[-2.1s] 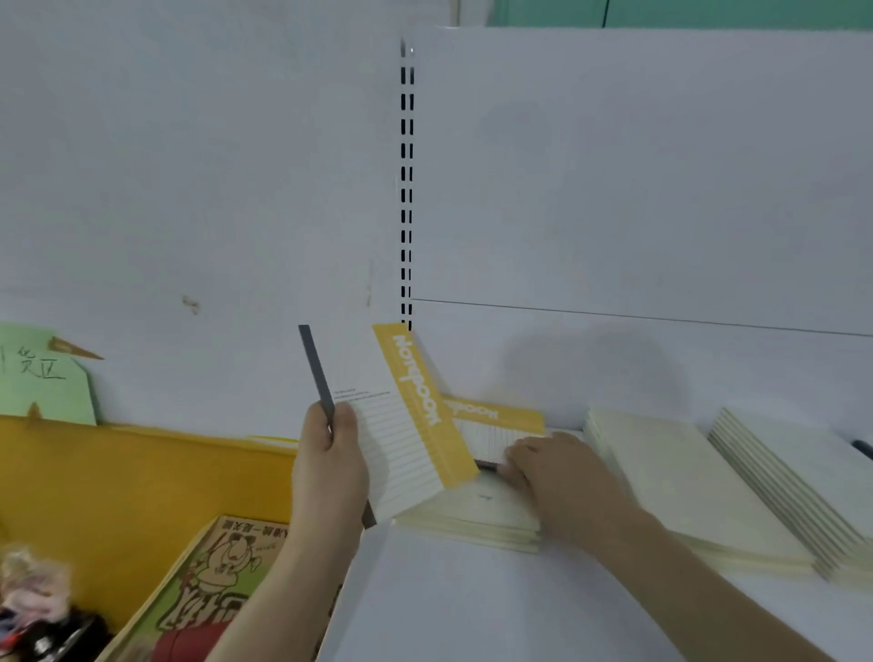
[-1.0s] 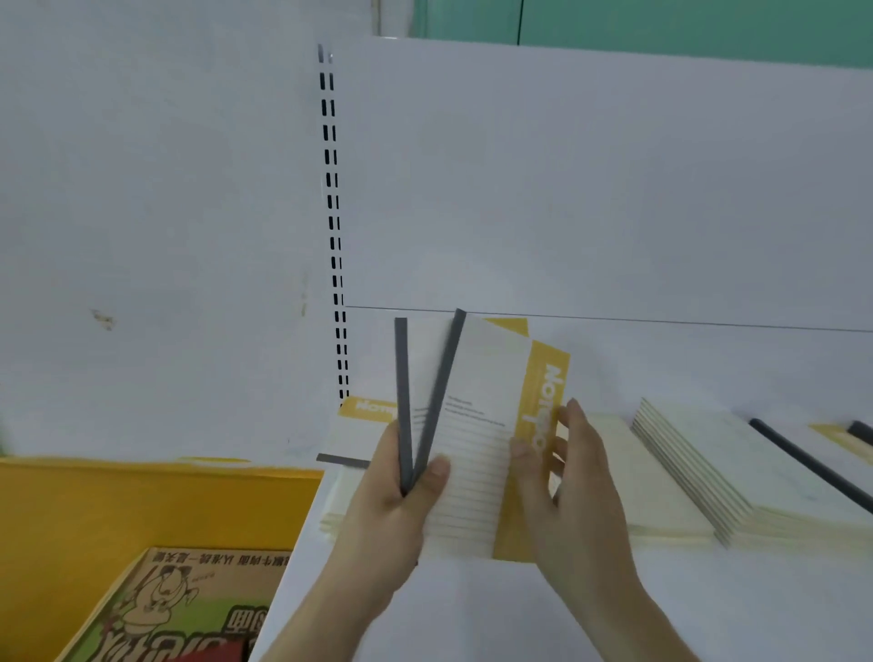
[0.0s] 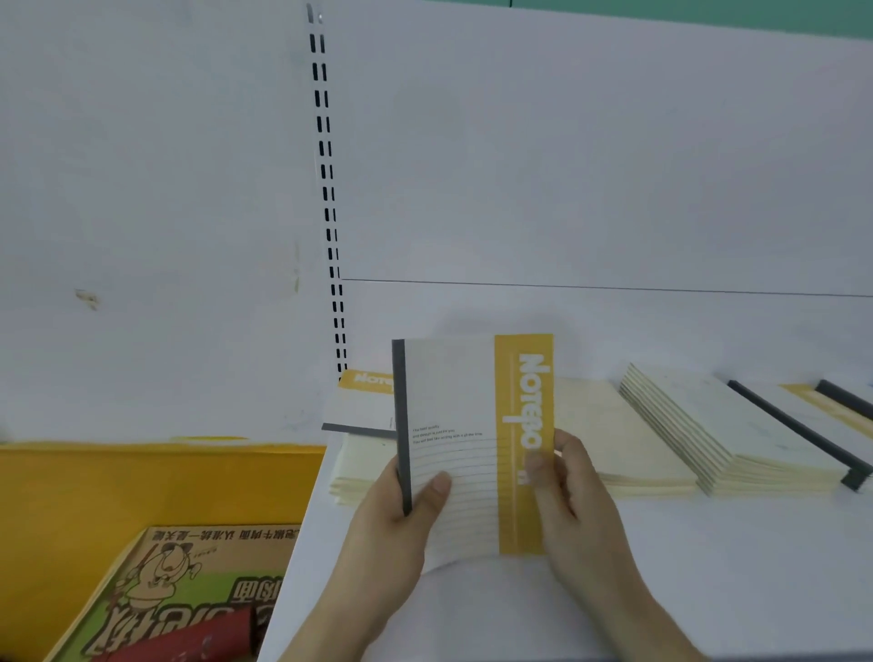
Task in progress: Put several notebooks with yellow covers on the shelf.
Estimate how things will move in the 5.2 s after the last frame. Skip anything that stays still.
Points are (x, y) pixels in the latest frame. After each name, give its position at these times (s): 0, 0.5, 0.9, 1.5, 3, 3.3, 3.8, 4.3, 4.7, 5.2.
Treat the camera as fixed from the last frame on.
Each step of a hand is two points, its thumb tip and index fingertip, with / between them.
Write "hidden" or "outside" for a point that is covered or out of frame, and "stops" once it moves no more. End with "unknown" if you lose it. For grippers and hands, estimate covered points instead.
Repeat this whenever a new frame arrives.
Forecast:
yellow and white notebook: (475, 448) (319, 448) (344, 441) (384, 437) hidden hidden hidden hidden hidden hidden
yellow and white notebook: (366, 404) (423, 408) (435, 343) (460, 428) outside outside outside (845, 427) (832, 430) (817, 432)
left hand: (441, 467)/(446, 444) (296, 456)/(295, 443) (322, 449)/(318, 429) (423, 451)/(428, 429) outside/(807, 405) outside outside/(859, 415) outside/(824, 445) outside/(817, 433) outside/(821, 446)
right hand: (534, 451)/(520, 441) (423, 431)/(444, 430) (485, 361)/(491, 381) (508, 417)/(529, 385) outside outside outside outside outside outside/(861, 412)

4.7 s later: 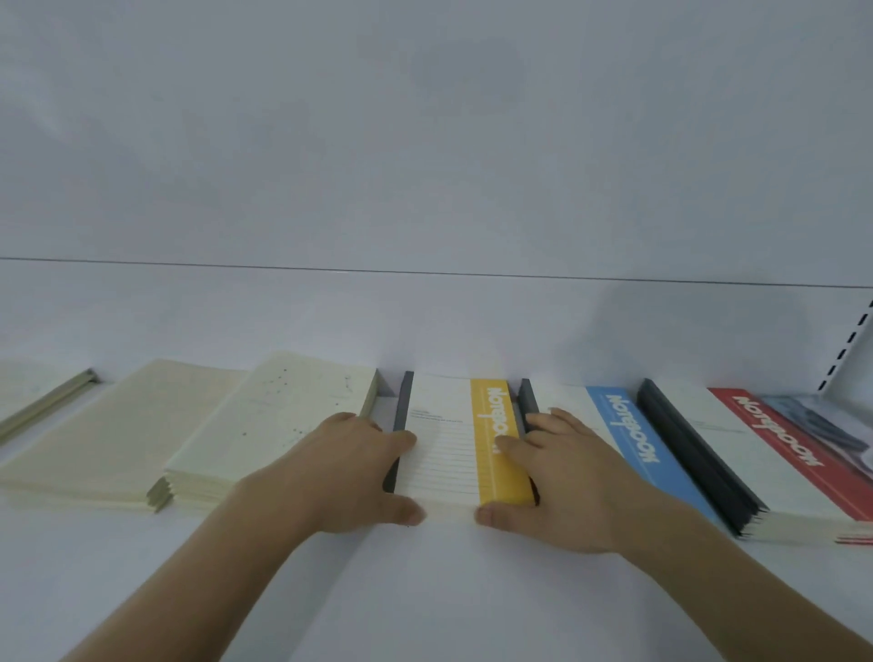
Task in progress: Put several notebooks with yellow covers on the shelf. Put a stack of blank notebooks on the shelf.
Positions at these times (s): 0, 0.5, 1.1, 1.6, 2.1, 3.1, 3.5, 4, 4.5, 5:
yellow and white notebook: (461, 441) (461, 442) (450, 419) stops
cream constellation notebook: (34, 393) (34, 393) (34, 393) (34, 393) (34, 393) (25, 396) outside outside outside outside
left hand: (429, 506)/(407, 445) (425, 517)/(397, 461) (386, 465)/(362, 431) outside outside outside outside outside outside outside
right hand: (477, 511)/(495, 444) (477, 522)/(485, 421) (411, 491)/(435, 411) outside/(92, 462) outside outside outside outside/(24, 439) outside outside

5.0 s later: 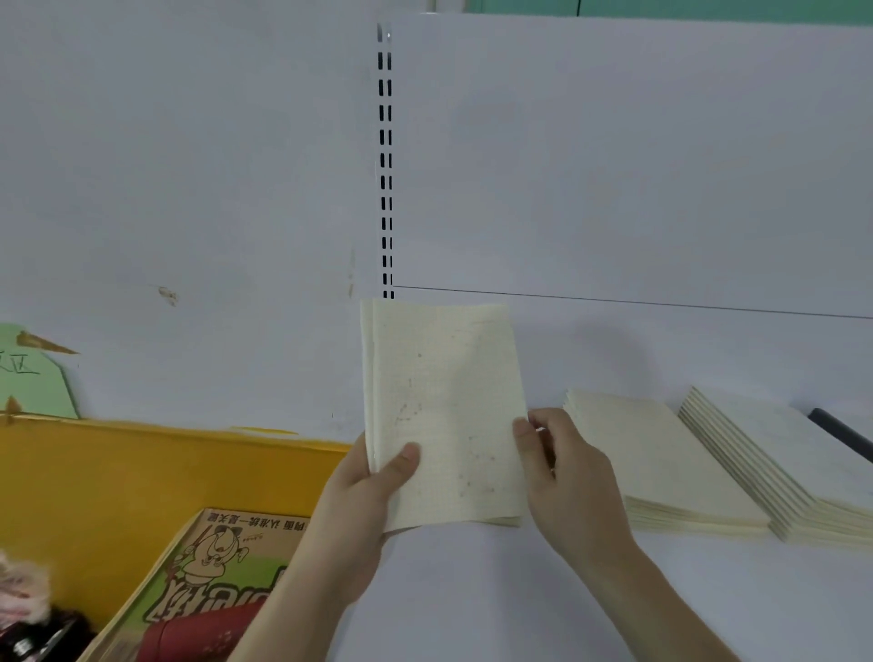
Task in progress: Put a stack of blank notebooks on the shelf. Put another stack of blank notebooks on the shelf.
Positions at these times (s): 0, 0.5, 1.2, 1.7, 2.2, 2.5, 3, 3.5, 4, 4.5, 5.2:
cream constellation notebook: (447, 415) (375, 425) (403, 414) hidden hidden hidden hidden hidden hidden hidden hidden
cream constellation notebook: (481, 470) (479, 448) (522, 394) (534, 439) (559, 482) (555, 476) (677, 422) (676, 445) (680, 444) (675, 447) (669, 444)
left hand: (418, 444)/(417, 417) (348, 454)/(347, 428) (395, 436)/(396, 413) (490, 491)/(489, 466) (520, 488)/(496, 461) (508, 484)/(495, 479) (635, 394)/(592, 409) (615, 415)/(606, 435) (709, 495)/(647, 432) (691, 515)/(628, 416) (502, 437)/(497, 431)
right hand: (525, 420)/(521, 431) (471, 453)/(520, 459) (567, 408)/(577, 404) (572, 471)/(572, 464) (594, 518)/(604, 483) (607, 523)/(601, 499) (748, 453)/(729, 423) (729, 442)/(744, 451) (696, 460)/(720, 468) (691, 460)/(711, 467) (646, 450)/(651, 449)

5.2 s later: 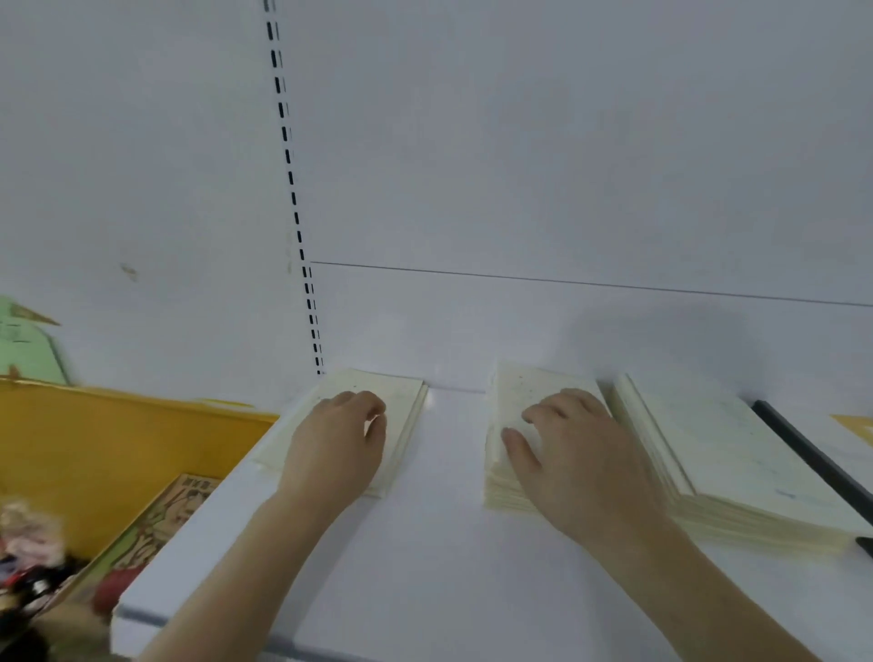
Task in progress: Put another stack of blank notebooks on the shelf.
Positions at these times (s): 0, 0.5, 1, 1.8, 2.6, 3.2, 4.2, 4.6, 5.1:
cream constellation notebook: (357, 410) (375, 430) (385, 391) (254, 369) (303, 378) (314, 351) hidden hidden hidden
cream constellation notebook: hidden hidden hidden (331, 415) (284, 423) (338, 392) (435, 406) (555, 403) (556, 422)
left hand: (378, 411)/(381, 405) (319, 424)/(287, 418) (283, 415)/(294, 393) (159, 385)/(176, 388) (228, 405)/(276, 420) (256, 427)/(283, 395) (387, 378)/(388, 392) (496, 376)/(486, 399) (493, 395)/(485, 416)
right hand: (509, 428)/(528, 430) (374, 432)/(400, 450) (364, 396)/(370, 409) (309, 447)/(348, 453) (286, 487)/(273, 467) (366, 400)/(385, 377) (495, 450)/(515, 392) (620, 422)/(619, 418) (617, 432)/(620, 466)

